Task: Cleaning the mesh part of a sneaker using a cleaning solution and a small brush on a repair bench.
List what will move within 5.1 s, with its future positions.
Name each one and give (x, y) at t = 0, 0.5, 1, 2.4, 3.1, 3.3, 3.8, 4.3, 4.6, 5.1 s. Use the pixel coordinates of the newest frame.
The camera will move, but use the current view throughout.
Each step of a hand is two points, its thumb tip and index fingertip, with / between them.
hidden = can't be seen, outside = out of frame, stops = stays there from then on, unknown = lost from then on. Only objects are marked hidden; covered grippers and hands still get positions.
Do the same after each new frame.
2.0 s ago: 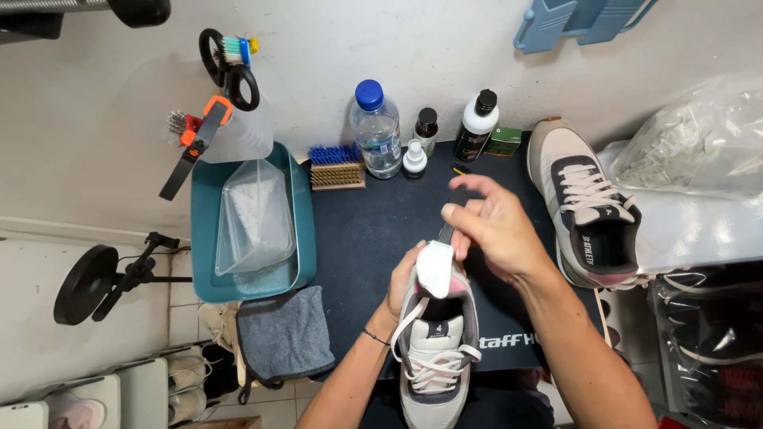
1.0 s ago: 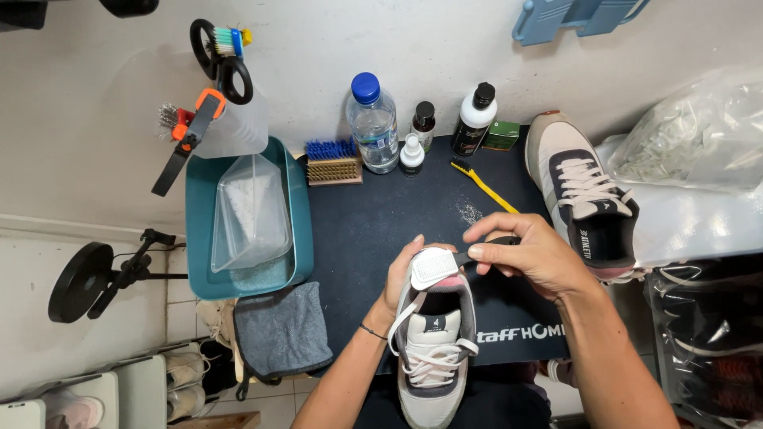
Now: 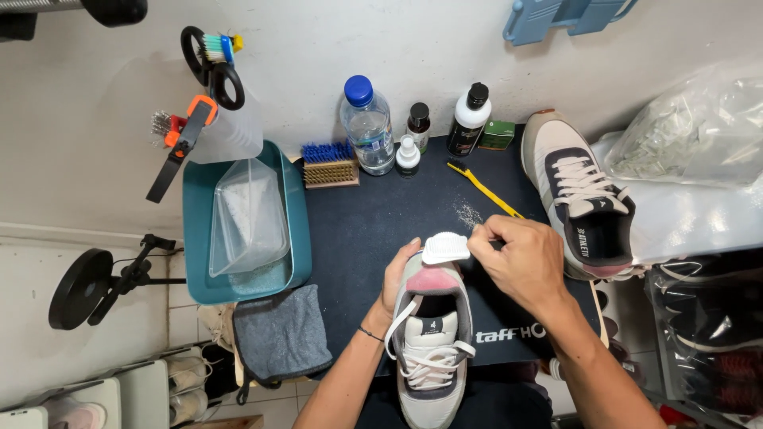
small white-headed brush with black handle: (459, 247) (465, 245) (468, 259) (452, 260) (437, 267) (439, 248) (450, 232) (456, 254) (457, 255) (468, 249)
right hand: (476, 224)/(495, 254) (485, 231)/(498, 255) (485, 249)/(489, 274) (461, 230)/(496, 249) (445, 241)/(479, 255) (447, 228)/(475, 244) (468, 213)/(494, 235) (462, 238)/(478, 256) (465, 238)/(479, 258) (474, 231)/(482, 255)

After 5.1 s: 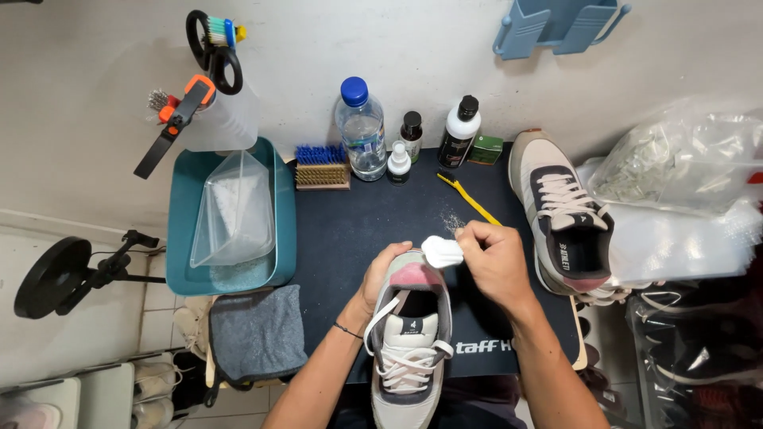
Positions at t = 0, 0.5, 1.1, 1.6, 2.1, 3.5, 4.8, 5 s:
white and grey sneaker with pink heel: (410, 342) (407, 329) stops
small white-headed brush with black handle: (453, 250) (437, 230) (426, 241) (425, 234) (411, 242) (442, 232) (435, 237) (428, 236)
left hand: (411, 246)/(427, 256) (440, 230)/(452, 233) (429, 261)/(426, 245) (441, 259)/(438, 243) (438, 245)/(442, 241) (425, 230)/(442, 245) (428, 235)/(433, 248) (437, 241)/(455, 259)
right hand: (460, 233)/(467, 256) (433, 197)/(452, 220) (414, 228)/(425, 235) (411, 219)/(428, 228) (404, 222)/(422, 229) (434, 198)/(446, 215) (423, 211)/(436, 224) (419, 214)/(429, 224)

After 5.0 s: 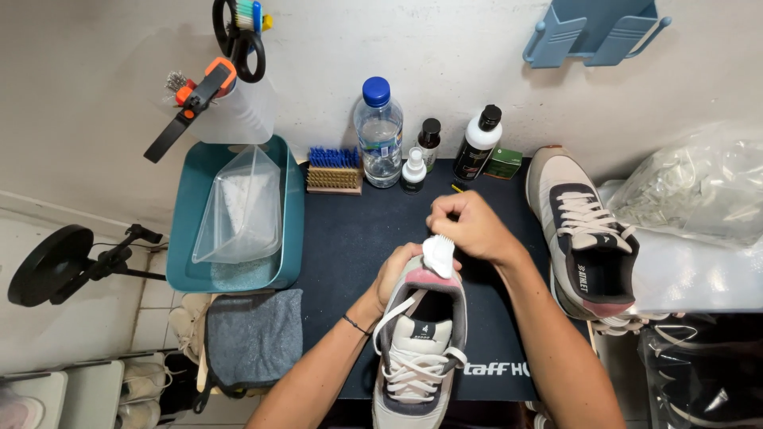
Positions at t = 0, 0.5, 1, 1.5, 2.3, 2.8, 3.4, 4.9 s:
small white-headed brush with black handle: (440, 249) (442, 256) (430, 250) (454, 242) (457, 253) (457, 266) (442, 262) (479, 263)
left hand: (450, 254)/(468, 275) (429, 270)/(426, 266) (457, 271)/(453, 255) (449, 251)/(466, 270) (436, 248)/(453, 261) (430, 248)/(445, 258) (426, 252)/(440, 265) (434, 247)/(461, 261)
right hand: (432, 225)/(442, 236) (427, 226)/(440, 239) (426, 228)/(448, 238) (454, 219)/(464, 238) (463, 235)/(466, 251) (454, 242)/(459, 260) (442, 238)/(451, 255) (483, 240)/(487, 263)

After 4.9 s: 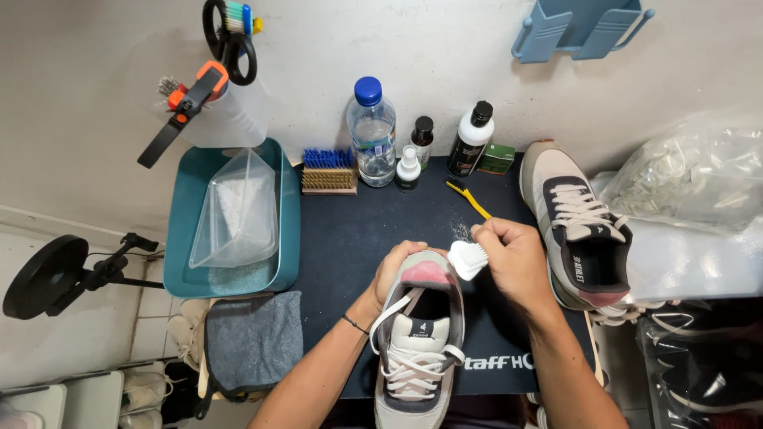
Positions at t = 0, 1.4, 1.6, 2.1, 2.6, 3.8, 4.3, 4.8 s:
white and grey sneaker with pink heel: (417, 342) (407, 355) (411, 363) (411, 365) (414, 370) (407, 370) (405, 365) (398, 363)
small white-headed brush with black handle: (475, 255) (479, 278) (469, 283) (453, 275) (448, 266) (429, 253) (431, 281) (439, 291)
left hand: (430, 241)/(457, 254) (421, 249)/(450, 266) (425, 255)/(450, 272) (430, 257)/(440, 268) (427, 263)/(435, 272) (418, 259)/(438, 282) (412, 254)/(439, 271) (410, 252)/(442, 270)
right hand: (478, 233)/(483, 255) (488, 294)/(489, 290) (481, 299)/(479, 286) (465, 273)/(458, 275) (461, 260)/(458, 266) (436, 242)/(444, 246) (437, 266)/(442, 271) (444, 282)/(445, 286)

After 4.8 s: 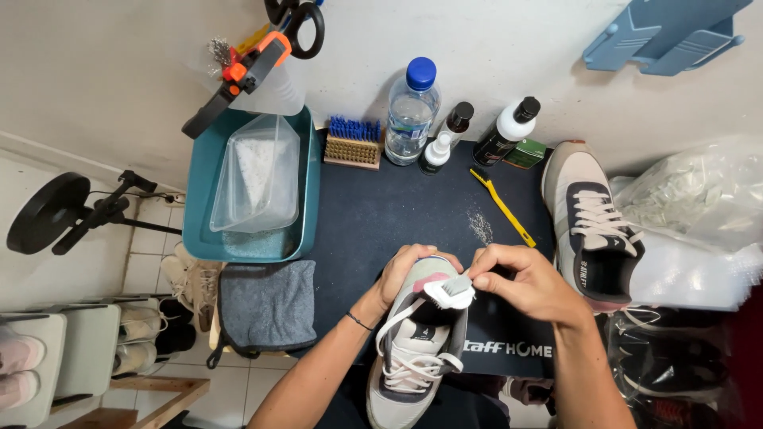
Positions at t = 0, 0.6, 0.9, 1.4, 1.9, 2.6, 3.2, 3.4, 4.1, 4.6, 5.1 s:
small white-headed brush with black handle: (463, 287) (474, 270) (473, 286) (474, 261) (467, 259) (471, 260) (478, 256) (463, 287) (480, 263) (475, 297) (473, 298)
left hand: (435, 243)/(464, 264) (444, 247)/(462, 261) (433, 246)/(460, 267) (458, 250)/(467, 261) (450, 256)/(475, 269) (443, 250)/(469, 269) (452, 248)/(471, 259) (441, 248)/(469, 267) (464, 274)/(466, 268) (443, 246)/(470, 268) (440, 246)/(470, 266)
right hand: (469, 279)/(469, 283) (485, 268)/(481, 268) (481, 281)/(476, 283) (486, 260)/(482, 260) (480, 252)/(479, 261) (484, 257)/(482, 261) (493, 251)/(495, 260) (472, 276)/(477, 286) (498, 257)/(501, 266) (484, 288)/(483, 290) (478, 289)/(477, 291)

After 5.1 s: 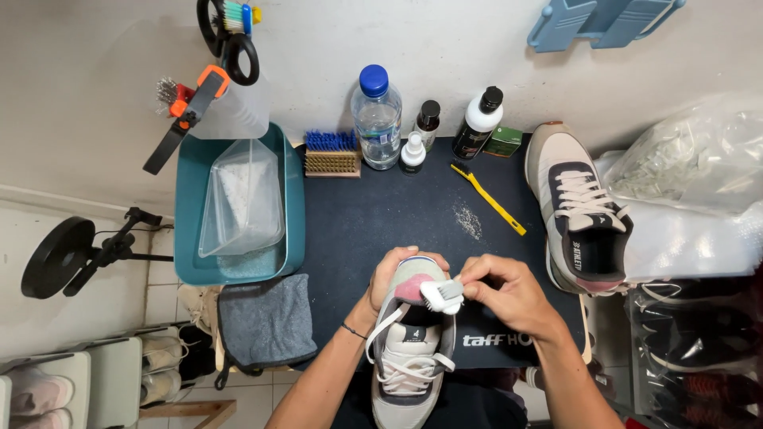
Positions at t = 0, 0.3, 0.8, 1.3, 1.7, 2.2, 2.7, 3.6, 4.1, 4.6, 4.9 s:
white and grey sneaker with pink heel: (412, 346) (411, 344) (412, 345) (414, 348) (417, 350) (416, 347) (415, 347) (414, 344) (409, 343) (389, 336) (378, 325)
small white-headed brush with black handle: (454, 293) (451, 291) (435, 290) (447, 265) (449, 268) (456, 261) (461, 278) (432, 291) (484, 227) (479, 250) (481, 255)
left hand: (419, 246)/(452, 262) (419, 247)/(450, 261) (419, 249)/(449, 262) (421, 256)/(440, 269) (423, 252)/(448, 266) (430, 251)/(449, 263) (420, 245)/(450, 256) (414, 243)/(446, 261) (400, 237)/(448, 244) (380, 225)/(428, 226) (379, 217)/(423, 218)
right hand: (458, 285)/(458, 286) (456, 285)/(455, 287) (446, 279)/(445, 283) (459, 259)/(465, 266) (461, 260)/(466, 269) (470, 256)/(470, 263) (470, 275)/(466, 277) (437, 279)/(442, 288) (497, 235)/(493, 230) (484, 265)/(490, 258) (485, 271)/(493, 256)

